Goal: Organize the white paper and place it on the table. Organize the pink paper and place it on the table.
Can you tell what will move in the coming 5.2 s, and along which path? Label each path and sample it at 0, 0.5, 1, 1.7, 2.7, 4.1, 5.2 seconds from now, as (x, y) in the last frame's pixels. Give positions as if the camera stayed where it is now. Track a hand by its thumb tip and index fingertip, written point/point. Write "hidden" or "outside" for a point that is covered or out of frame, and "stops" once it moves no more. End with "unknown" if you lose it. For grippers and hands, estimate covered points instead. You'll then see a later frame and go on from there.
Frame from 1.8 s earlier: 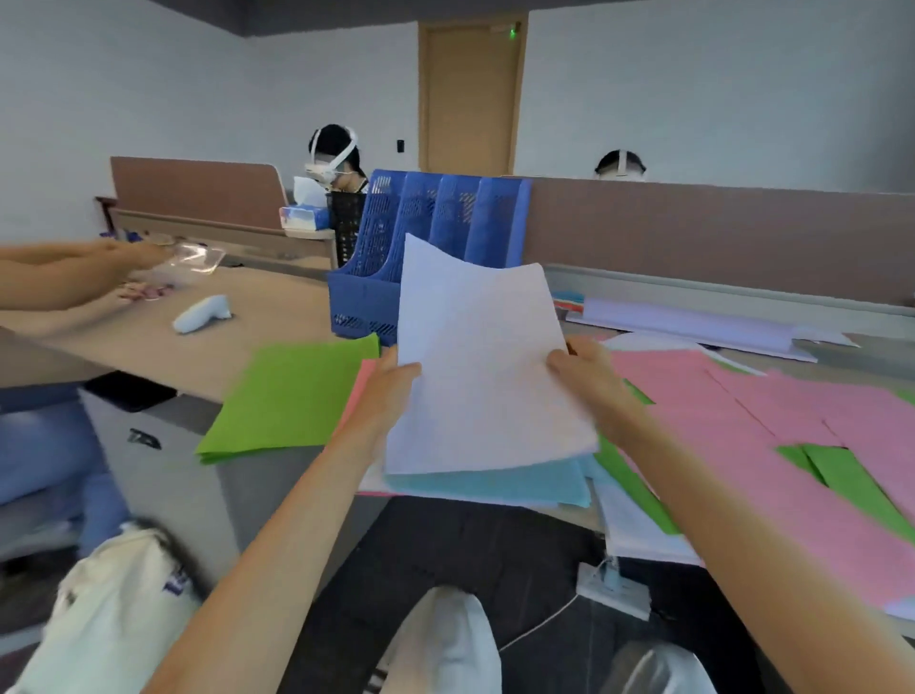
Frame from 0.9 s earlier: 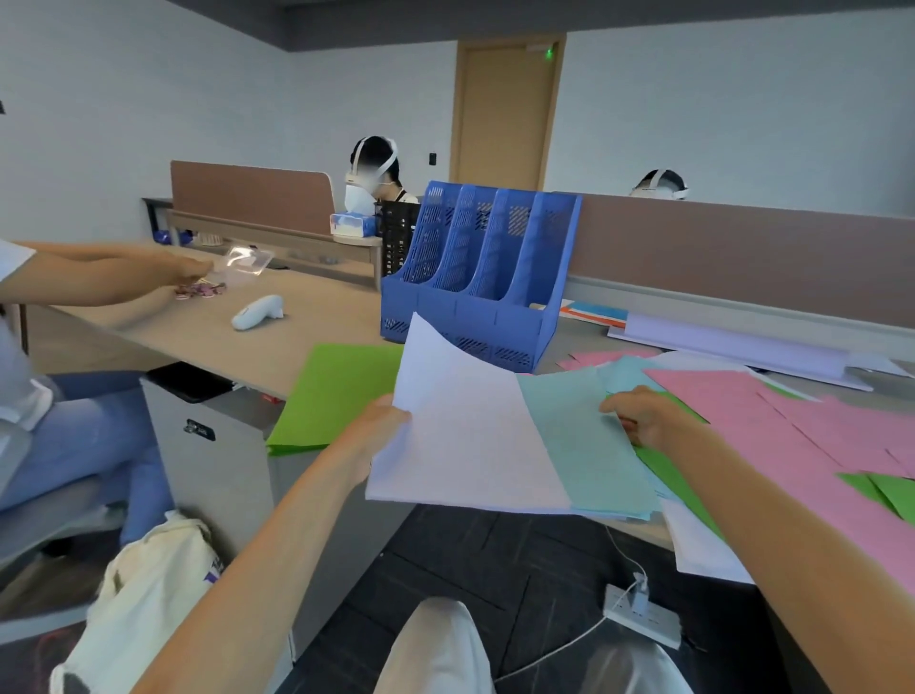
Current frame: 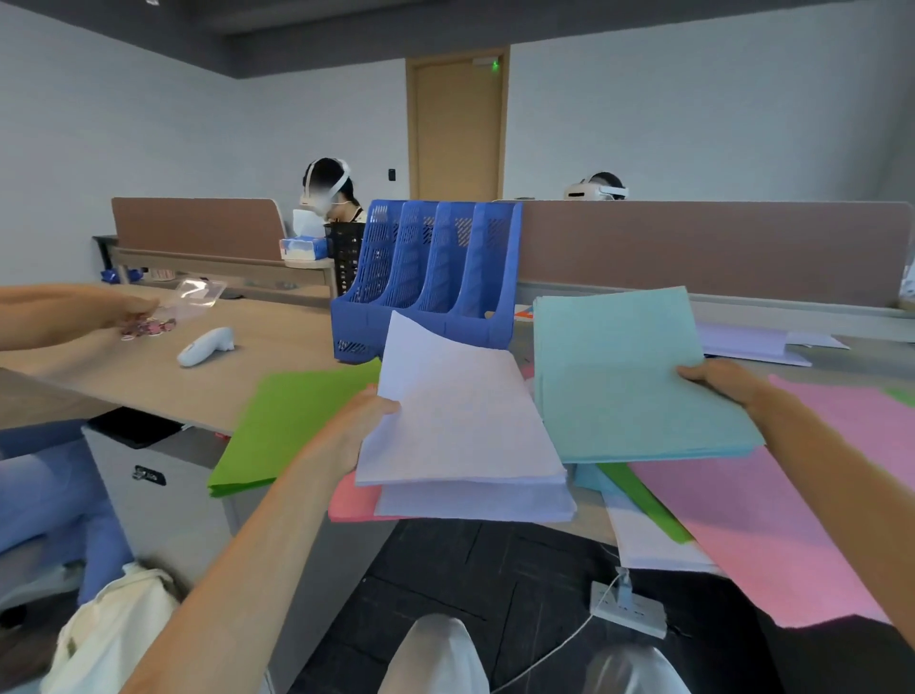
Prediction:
white paper stack: (455, 412) (464, 442) (430, 463) (486, 517) (486, 517) hidden hidden
light blue paper stack: (629, 378) (611, 372) (542, 399) (486, 438) (472, 441) stops
pink paper sheets: (779, 508) (779, 508) (779, 508) (779, 508) (779, 508) (785, 508) (783, 472)
left hand: (395, 411)/(406, 400) (410, 427)/(428, 428) (408, 430)/(403, 422) (388, 441)/(391, 420) (505, 403)/(521, 394) (685, 455)/(687, 445) (711, 418)/(696, 403)
right hand: (683, 376)/(674, 382) (659, 369)/(650, 374) (592, 389)/(581, 393) (531, 414)/(526, 413) (608, 413)/(603, 407) (822, 485)/(794, 464) (756, 410)/(739, 415)

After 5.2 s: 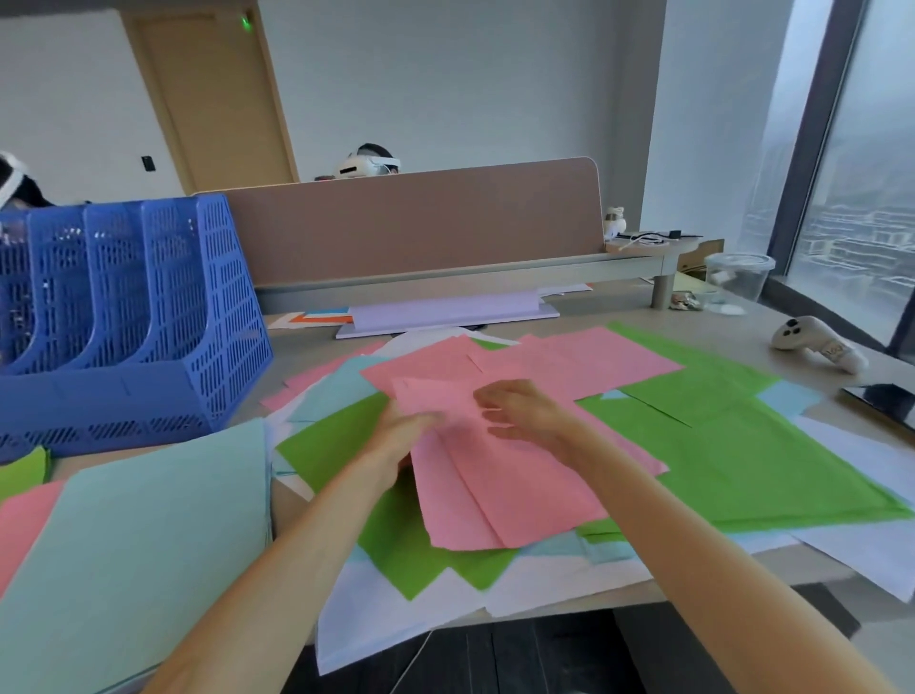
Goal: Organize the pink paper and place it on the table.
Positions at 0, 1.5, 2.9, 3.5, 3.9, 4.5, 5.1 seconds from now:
pink paper sheets: (508, 458) (489, 467) (487, 448) (494, 357) (481, 286) (476, 341) (489, 346)
left hand: (445, 415)/(433, 401) (416, 402)/(412, 400) (402, 366)/(396, 366) (418, 309)/(406, 291) (397, 265)/(385, 275) (386, 253)/(376, 236) (415, 340)/(414, 340)
right hand: (481, 396)/(472, 403) (506, 415)/(519, 397) (513, 390)/(508, 386) (540, 301)/(543, 299) (542, 253)/(546, 251) (550, 279)/(561, 276) (553, 343)/(561, 336)

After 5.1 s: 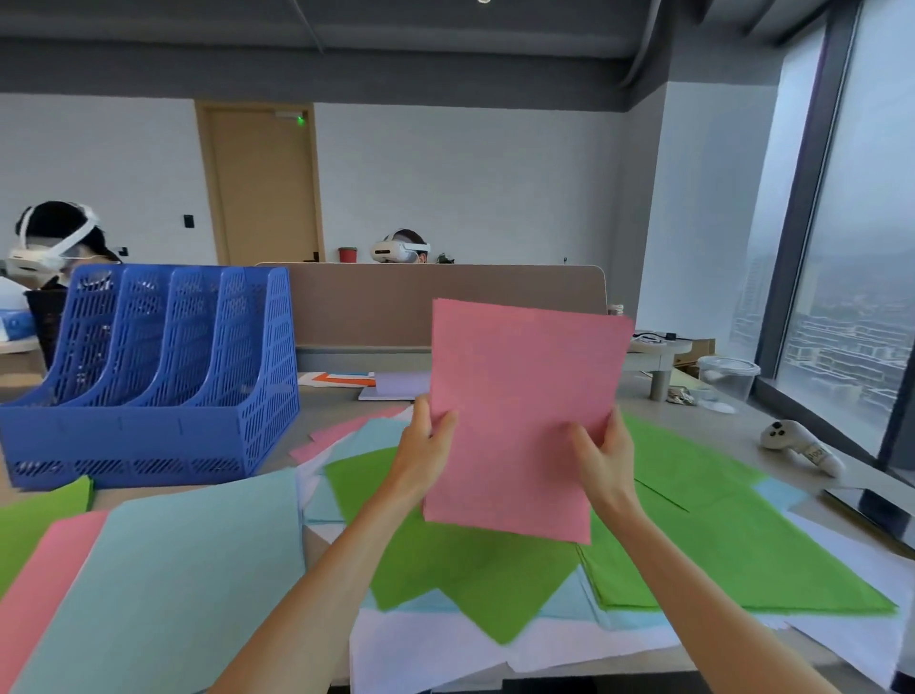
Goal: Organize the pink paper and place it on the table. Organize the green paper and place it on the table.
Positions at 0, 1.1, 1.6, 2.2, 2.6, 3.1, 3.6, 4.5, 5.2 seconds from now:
white paper stack: hidden (244, 678) (244, 678) (294, 625) (389, 540) (374, 545) (275, 641) (295, 661) hidden
light blue paper stack: (179, 572) (179, 572) (179, 572) (256, 533) (351, 455) (329, 464) (245, 555) (205, 578) (205, 578)
pink paper sheets: (518, 421) (18, 628) (62, 632) (68, 617) (84, 624) (88, 623) outside stops
green paper sheets: (493, 572) (493, 572) (493, 572) (493, 572) (493, 572) (493, 572) (493, 572) (456, 519) (479, 520)
left hand: (454, 410)/(452, 409) outside outside/(32, 594) outside/(35, 588) outside/(37, 590) (19, 597)/(48, 581) (68, 559)/(90, 549) (378, 486)/(380, 481) (414, 486)/(405, 479)
right hand: (572, 423)/(579, 417) (265, 513)/(289, 495) (281, 507)/(296, 493) (317, 502)/(298, 502) (419, 428)/(416, 427) (383, 445)/(380, 447) (315, 519)/(306, 517) (472, 503)/(492, 487) (492, 497)/(516, 474)

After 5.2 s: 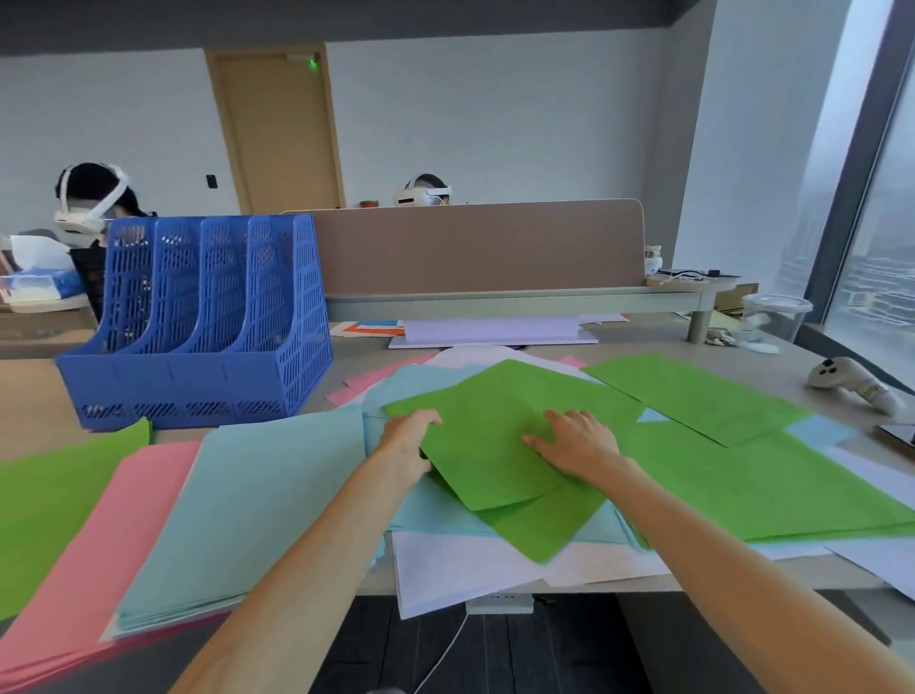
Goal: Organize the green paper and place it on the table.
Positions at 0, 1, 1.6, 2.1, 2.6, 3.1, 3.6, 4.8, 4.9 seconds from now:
green paper sheets: (515, 451) (563, 416) (568, 415) (570, 422) (568, 425) (577, 436) (637, 451) (642, 406) (635, 435)
left hand: (449, 423)/(439, 417) (453, 422)/(432, 390) (476, 412)/(456, 395) (479, 407)/(471, 400) (483, 417)/(461, 400) (502, 427)/(478, 405) (534, 436)/(511, 404) (519, 422)/(502, 405) (510, 428)/(492, 403)
right hand: (525, 434)/(549, 413) (593, 411)/(619, 409) (581, 404)/(609, 389) (592, 413)/(607, 407) (614, 418)/(654, 410) (624, 411)/(662, 407) (656, 445)/(698, 430) (648, 405)/(663, 414) (657, 428)/(657, 425)

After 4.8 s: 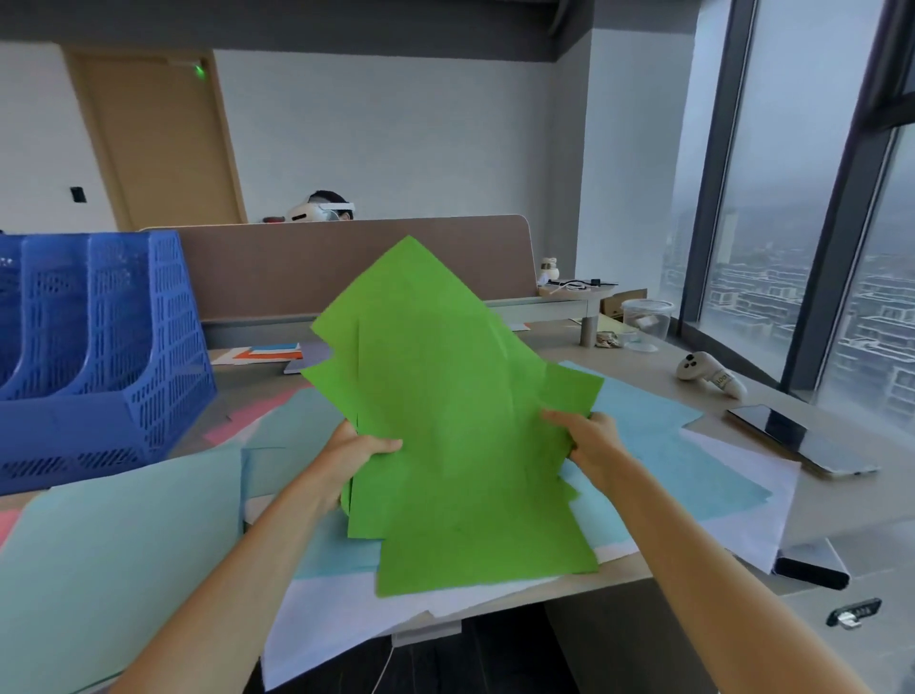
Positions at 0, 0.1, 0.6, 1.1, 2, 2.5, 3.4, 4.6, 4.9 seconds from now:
green paper sheets: (455, 429) (461, 459) (461, 463) (448, 463) (450, 459) (449, 464) (474, 448) (455, 442) (451, 449)
left hand: (407, 444)/(389, 427) (399, 450)/(382, 426) (376, 455)/(365, 436) (368, 443)/(367, 423) (361, 438)/(359, 419) (373, 456)/(368, 435) (384, 455)/(374, 426) (390, 407)/(347, 405) (385, 405)/(368, 403)
right hand: (534, 413)/(552, 419) (546, 433)/(545, 431) (556, 404)/(552, 405) (502, 404)/(505, 400) (549, 404)/(554, 392) (522, 426)/(515, 414) (543, 408)/(540, 408) (530, 424)/(516, 411) (513, 424)/(511, 412)

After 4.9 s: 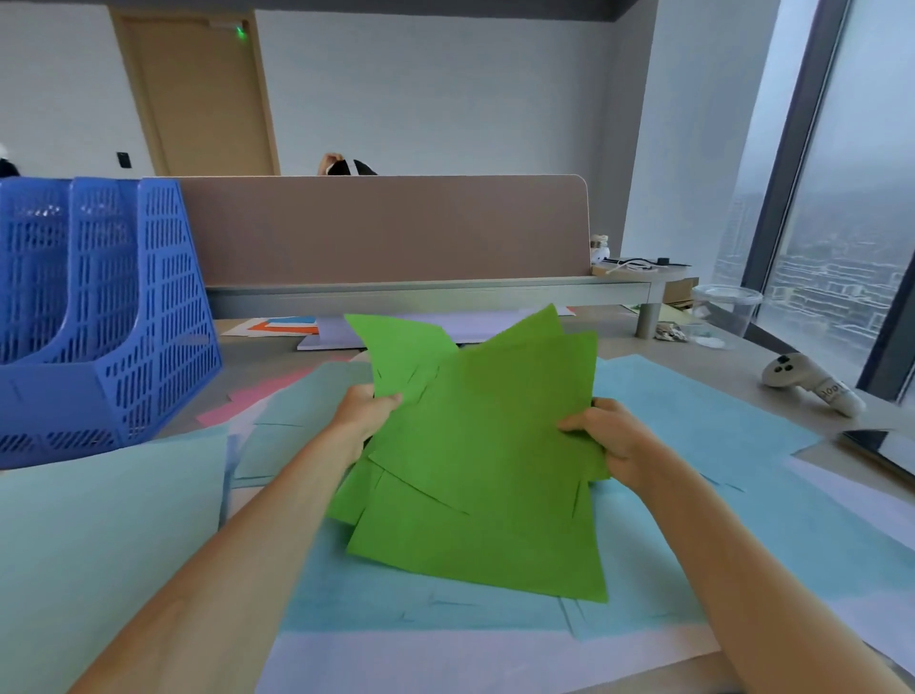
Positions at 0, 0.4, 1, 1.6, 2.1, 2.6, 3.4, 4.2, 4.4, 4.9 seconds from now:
green paper sheets: (479, 455) (506, 431) (502, 467) (487, 430) (500, 447) (487, 384) (487, 307) (472, 353) (473, 378) (481, 369)
left hand: (403, 396)/(384, 392) (365, 428)/(382, 429) (415, 456)/(413, 424) (378, 385)/(382, 377) (430, 440)/(427, 415) (417, 381)/(397, 341) (391, 285)/(357, 253) (382, 374)/(372, 348) (399, 394)/(367, 351) (393, 343)/(349, 325)
right hand: (558, 431)/(556, 415) (591, 421)/(582, 401) (581, 445)/(571, 427) (575, 419)/(562, 407) (552, 414)/(552, 387) (546, 364)/(548, 334) (579, 295)/(586, 257) (573, 372)/(572, 366) (569, 377)/(566, 368) (569, 365)/(565, 320)

